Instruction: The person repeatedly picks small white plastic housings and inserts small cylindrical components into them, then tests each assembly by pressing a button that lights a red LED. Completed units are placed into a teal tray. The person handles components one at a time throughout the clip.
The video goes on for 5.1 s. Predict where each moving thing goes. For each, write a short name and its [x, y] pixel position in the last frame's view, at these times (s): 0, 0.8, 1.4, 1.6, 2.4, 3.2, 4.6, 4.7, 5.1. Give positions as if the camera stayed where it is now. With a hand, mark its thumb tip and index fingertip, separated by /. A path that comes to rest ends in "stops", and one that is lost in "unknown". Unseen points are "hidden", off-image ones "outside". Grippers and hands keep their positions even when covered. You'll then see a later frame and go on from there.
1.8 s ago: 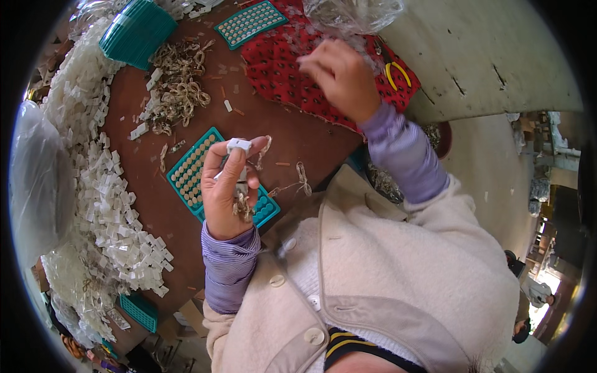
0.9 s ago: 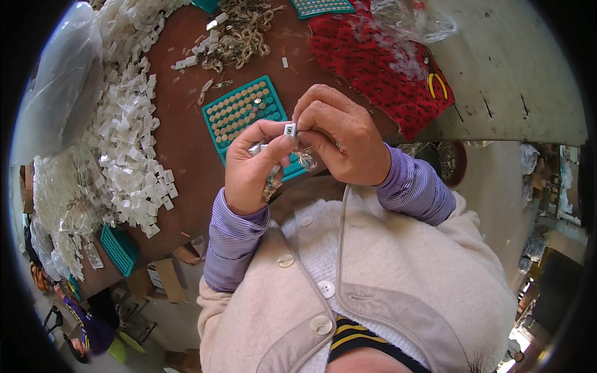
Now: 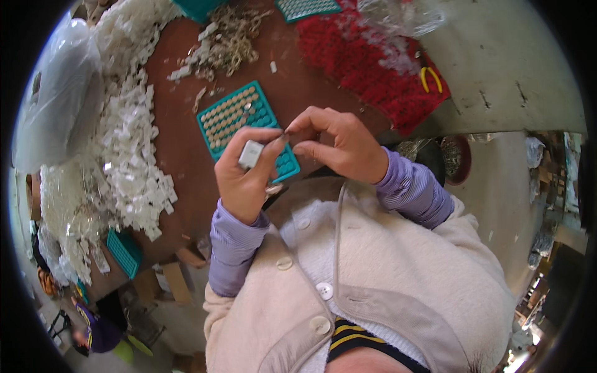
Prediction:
bunch of white housings with coiled LED wires: [254, 162] [213, 162] [192, 168] [195, 168] outside outside [188, 179] [183, 185] [224, 138]
white plastic housing with LED wire: [251, 154] [202, 145] hidden hidden hidden hidden hidden hidden hidden
clear plastic bag of wire parts: [401, 16] outside outside [389, 3] outside outside [397, 9] stops
coiled LED wire string: [200, 98] [200, 98] [200, 98] [200, 98] [200, 98] [200, 98] [200, 98] [205, 99] [238, 79]
left hand: [281, 143]/[278, 135] [218, 134]/[220, 113] [182, 142]/[194, 113] [183, 137]/[199, 109] outside outside [173, 151]/[177, 135] [168, 156]/[176, 149] [241, 118]/[223, 97]
right hand: [298, 149]/[300, 140] outside [404, 17]/[406, 5] [379, 43]/[367, 24] [363, 30]/[358, 9] [359, 24]/[369, 8] [221, 95]/[221, 88] [221, 93]/[222, 86] [246, 93]/[236, 99]

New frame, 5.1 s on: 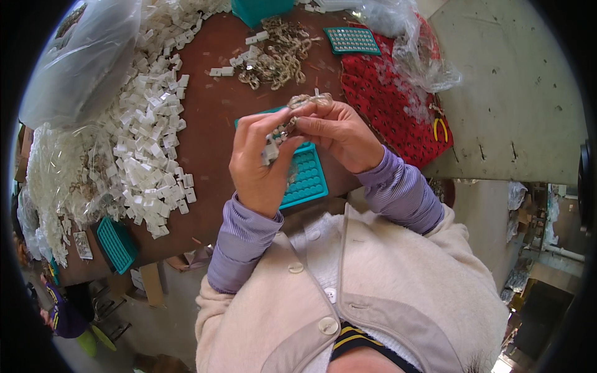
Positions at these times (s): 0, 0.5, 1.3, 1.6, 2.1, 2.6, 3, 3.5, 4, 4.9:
bunch of white housings with coiled LED wires: [274, 151] [278, 177] [276, 195] [259, 191] [234, 186] [237, 185] [259, 185] [264, 199] [247, 208] [274, 199]
coiled LED wire string: [303, 101] [307, 158] [331, 151] [340, 148] [283, 158] [285, 187] [296, 194] [298, 195] [270, 179] hidden
small white hinged plastic housing: [222, 72] [222, 72] [222, 72] [221, 74] [252, 130] [257, 162] [280, 161] [273, 164] [246, 156] [290, 156]
left hand: [292, 136]/[284, 113] [304, 164]/[292, 153] [301, 162]/[299, 169] [230, 77]/[216, 67] [249, 147]/[245, 133] [268, 178]/[251, 166] [284, 180]/[273, 170] [281, 179]/[275, 173] [245, 171]/[250, 160] [294, 180]/[287, 163]
right hand: [306, 115]/[292, 117] [326, 168]/[323, 155] [316, 169]/[320, 165] [336, 142]/[342, 138] [276, 144]/[274, 143] [279, 170]/[284, 170] [299, 177]/[299, 175] [296, 181]/[302, 176] [281, 149]/[277, 144] [298, 170]/[303, 163]

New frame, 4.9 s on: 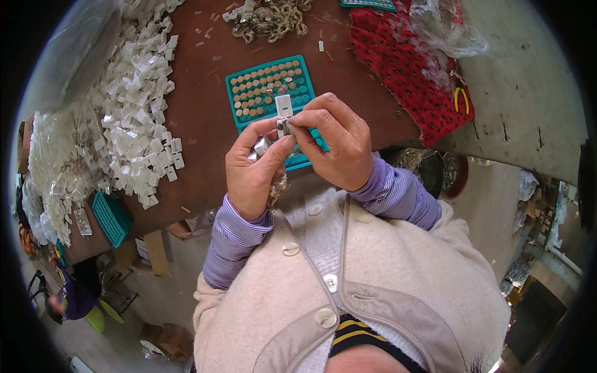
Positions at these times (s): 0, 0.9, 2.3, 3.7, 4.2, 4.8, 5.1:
bunch of white housings with coiled LED wires: [267, 163] [237, 169] [308, 152] [331, 125] [298, 167] [279, 139] [267, 137]
coiled LED wire string: hidden [253, 141] hidden [349, 120] [338, 144] hidden hidden
small white hinged plastic housing: [285, 114] [221, 119] [369, 107] [401, 119] [362, 123] [304, 95] [267, 97]
left hand: [290, 142]/[283, 122] [242, 134]/[241, 124] [326, 117]/[320, 112] [360, 129]/[358, 100] [314, 120]/[328, 109] [272, 92]/[297, 96] [250, 94]/[279, 100]
right hand: [294, 130]/[299, 121] [267, 114]/[260, 109] [341, 127]/[357, 121] [386, 107]/[389, 106] [350, 124]/[362, 121] [326, 48]/[333, 41] [310, 6]/outside

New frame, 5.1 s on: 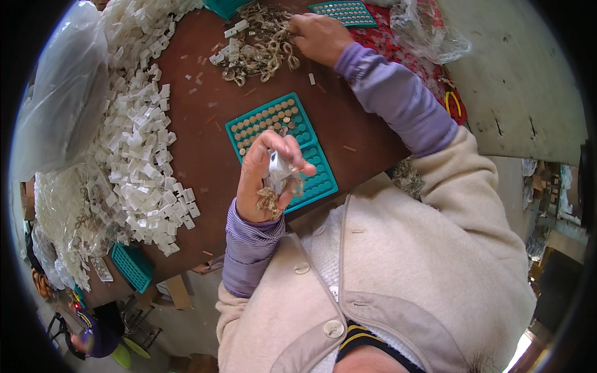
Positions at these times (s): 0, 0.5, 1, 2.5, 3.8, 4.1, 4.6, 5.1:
bunch of white housings with coiled LED wires: [277, 184] [309, 160] [269, 192] hidden hidden hidden hidden hidden
coiled LED wire string: hidden [335, 106] [310, 155] [314, 161] [314, 181] [316, 168] [280, 170] [282, 166]
small white hinged plastic housing: hidden hidden hidden [171, 134] [280, 174] [283, 161] [247, 146] [262, 145]
left hand: [254, 145]/[283, 146] [330, 148]/[324, 127] [289, 162]/[280, 157] [175, 141]/[169, 135] [293, 184]/[283, 177] [291, 171]/[287, 165] [247, 161]/[253, 151] [261, 161]/[264, 147]
right hand: [293, 35]/[296, 28] [341, 115]/[345, 112] [314, 163]/[321, 153] [325, 163]/[328, 163] [307, 180]/[312, 177] [313, 171]/[318, 166] [292, 125]/[285, 119] [292, 140]/[295, 135]

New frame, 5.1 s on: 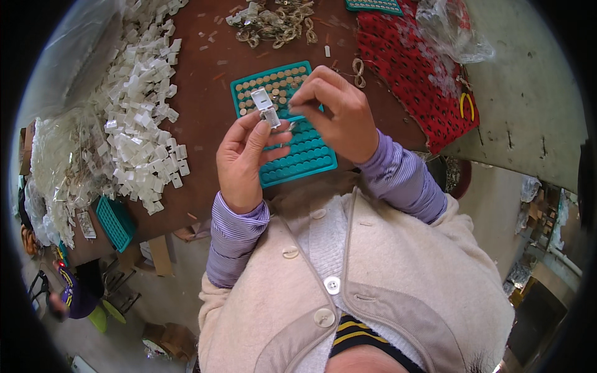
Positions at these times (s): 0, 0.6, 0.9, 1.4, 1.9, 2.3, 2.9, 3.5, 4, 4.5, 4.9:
coiled LED wire string: [284, 133] [296, 135] [274, 133] [293, 147] [313, 163] [332, 145] [359, 120] [367, 132] [356, 131] [387, 119] [409, 110]
small white hinged plastic housing: [266, 108] [276, 113] [251, 115] [298, 124] [316, 139] [331, 119] [346, 101] [362, 117] [351, 114] [405, 84] [393, 89]
left hand: [262, 124]/[267, 111] [273, 134]/[277, 120] [251, 132]/[256, 120] [302, 144]/[298, 127] [308, 145]/[314, 134] [323, 123]/[326, 118] [339, 100]/[340, 94] [355, 119]/[360, 104] [349, 118]/[353, 102] [410, 99]/[407, 79] [386, 80]/[396, 82]
right hand: [298, 107]/[302, 101] [299, 123]/[294, 112] [291, 103]/[287, 98] [311, 135]/[313, 127] [331, 130]/[336, 118] [347, 138]/[362, 130] [413, 87]/[431, 76] [418, 84]/[419, 82] [414, 60]/[415, 58] [417, 92]/[421, 84] [439, 97]/[441, 99]

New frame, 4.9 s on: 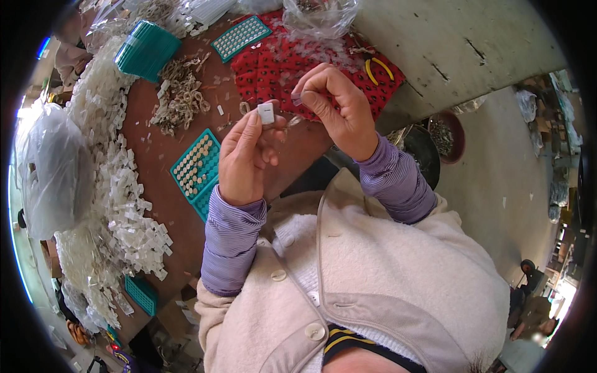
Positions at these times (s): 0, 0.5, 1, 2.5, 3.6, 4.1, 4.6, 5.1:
coiled LED wire string: [293, 121] [294, 140] [273, 158] hidden hidden hidden hidden hidden
coiled LED wire string: [245, 108] [245, 108] [245, 108] [229, 146] [230, 189] [237, 190] [231, 199] [240, 201]
small white hinged plastic housing: [266, 114] [279, 127] [272, 132] hidden [203, 214] hidden hidden hidden
small white hinged plastic housing: hidden hidden hidden hidden hidden [139, 187] [200, 194] [194, 193]
left hand: [251, 113]/[269, 105] [267, 124]/[281, 118] [263, 128]/[277, 121] [220, 155]/[217, 144] [216, 195]/[219, 197] [138, 186]/[132, 187] [193, 201]/[191, 192] [200, 201]/[195, 195]
right hand: [301, 94]/[304, 94] [290, 130]/[289, 124] [286, 131]/[291, 128] [235, 143]/[238, 137] [229, 187]/[230, 188] [236, 189]/[234, 185] [208, 190]/[208, 187] [216, 194]/[217, 192]

